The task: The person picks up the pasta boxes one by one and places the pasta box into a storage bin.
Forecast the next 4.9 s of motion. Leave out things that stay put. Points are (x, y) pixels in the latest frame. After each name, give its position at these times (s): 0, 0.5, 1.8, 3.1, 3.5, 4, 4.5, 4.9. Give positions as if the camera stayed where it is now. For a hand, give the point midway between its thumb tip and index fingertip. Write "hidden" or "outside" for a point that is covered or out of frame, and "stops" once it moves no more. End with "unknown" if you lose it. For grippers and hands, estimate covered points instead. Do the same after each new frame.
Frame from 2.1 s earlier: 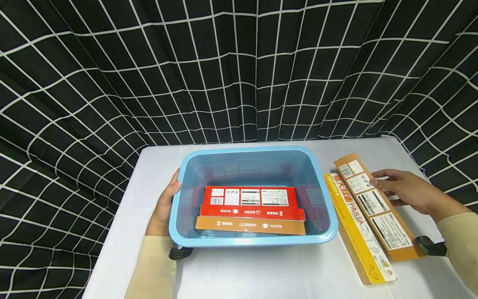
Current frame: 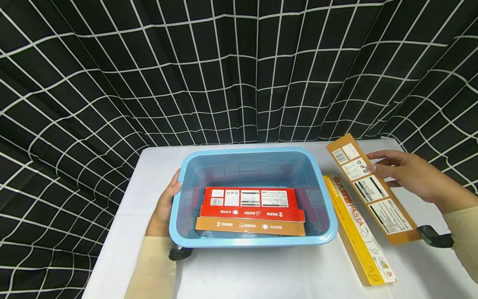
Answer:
brown pasta box: (371, 189) (364, 183) (348, 167) (329, 146) (321, 140) (314, 137) (305, 133) (288, 136)
right hand: (371, 163) (365, 158) (348, 145) (341, 125) (335, 120) (329, 115) (318, 112) (300, 115)

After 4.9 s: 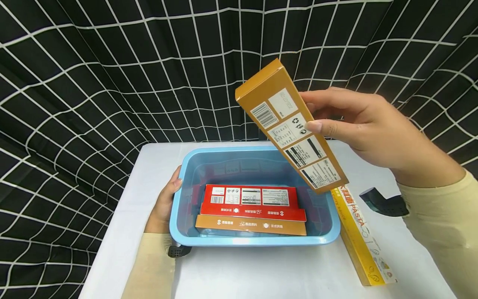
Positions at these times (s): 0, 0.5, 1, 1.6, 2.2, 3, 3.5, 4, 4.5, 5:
brown pasta box: (294, 135) (267, 151) (259, 162) (245, 172) (244, 186) (249, 198) (249, 203) (250, 210) (250, 212) (251, 204)
right hand: (307, 113) (276, 130) (260, 142) (240, 154) (235, 170) (233, 186) (234, 191) (233, 198) stops

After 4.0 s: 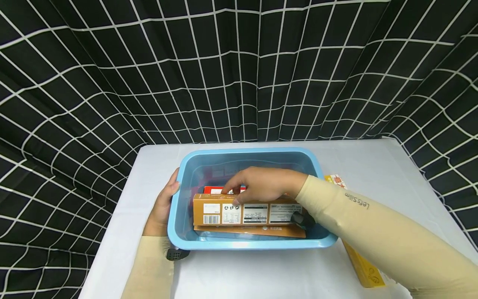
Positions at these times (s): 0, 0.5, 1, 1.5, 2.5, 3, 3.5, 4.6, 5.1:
brown pasta box: (249, 212) (249, 214) (250, 205) (250, 200) stops
right hand: (232, 200) (232, 203) (233, 199) (232, 200) (229, 187) (236, 179) (248, 164) (286, 149) (301, 150)

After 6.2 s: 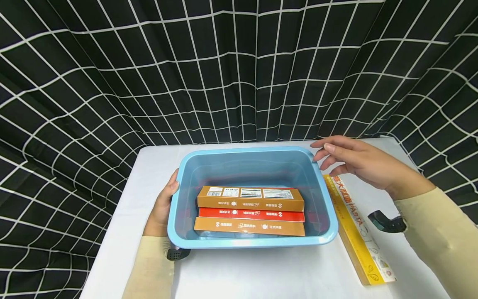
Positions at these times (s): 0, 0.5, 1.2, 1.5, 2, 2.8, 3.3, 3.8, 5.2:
right hand: (322, 148) (329, 153) (338, 162) (342, 167) (349, 175) (359, 188) (358, 191) (362, 196) (356, 201)

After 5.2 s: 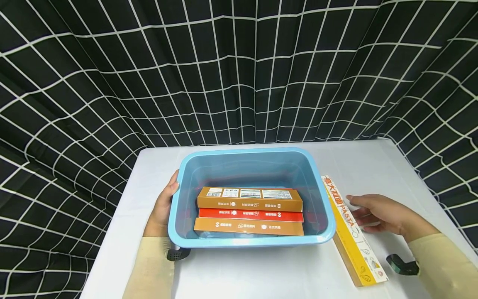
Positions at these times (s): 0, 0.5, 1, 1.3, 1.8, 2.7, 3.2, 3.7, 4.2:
yellow and white pasta box: (350, 229) (349, 230) (342, 232) (337, 234) (328, 250) (325, 249) (338, 225) (342, 211) (348, 200)
right hand: (354, 201) (352, 202) (345, 203) (341, 204) (329, 211) (327, 214) (336, 203) (346, 191) (357, 182)

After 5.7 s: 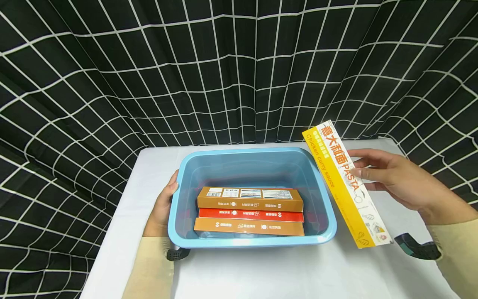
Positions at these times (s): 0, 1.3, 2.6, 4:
yellow and white pasta box: (347, 185) (329, 170) (291, 155) (247, 197)
right hand: (353, 165) (332, 149) (295, 136) (238, 183)

